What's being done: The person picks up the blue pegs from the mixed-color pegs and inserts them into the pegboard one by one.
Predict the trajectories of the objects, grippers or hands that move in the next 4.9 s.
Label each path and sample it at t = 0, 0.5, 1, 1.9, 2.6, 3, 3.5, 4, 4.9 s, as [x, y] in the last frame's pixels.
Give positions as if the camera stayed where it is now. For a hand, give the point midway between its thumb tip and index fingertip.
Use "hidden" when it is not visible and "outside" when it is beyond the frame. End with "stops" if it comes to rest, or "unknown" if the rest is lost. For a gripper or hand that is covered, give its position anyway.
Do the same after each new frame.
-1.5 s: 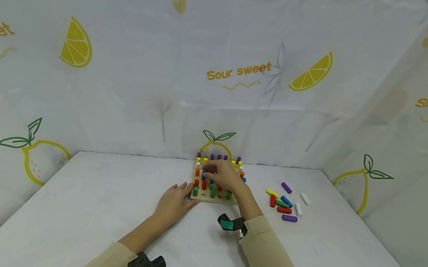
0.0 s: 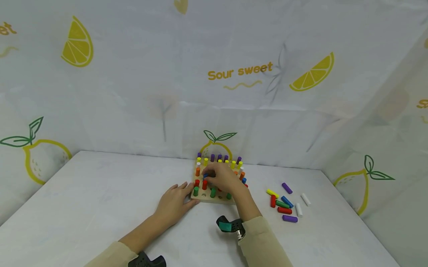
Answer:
blue peg: [288, 201] [288, 201] [288, 201] [288, 201] [287, 199] [282, 188] [268, 173] [246, 165] [207, 166]
right hand: [207, 178] [211, 178] [227, 180] [288, 198] [291, 202] [286, 191] [270, 174] [250, 167] [210, 166]

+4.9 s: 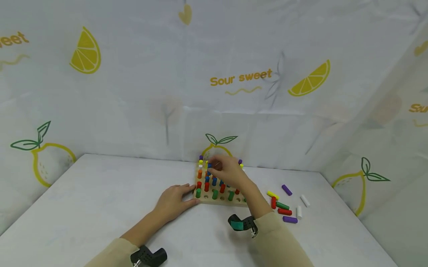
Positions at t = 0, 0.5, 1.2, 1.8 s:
blue peg: [209, 168] [200, 176] stops
right hand: [212, 168] [203, 175] [203, 178] [201, 179]

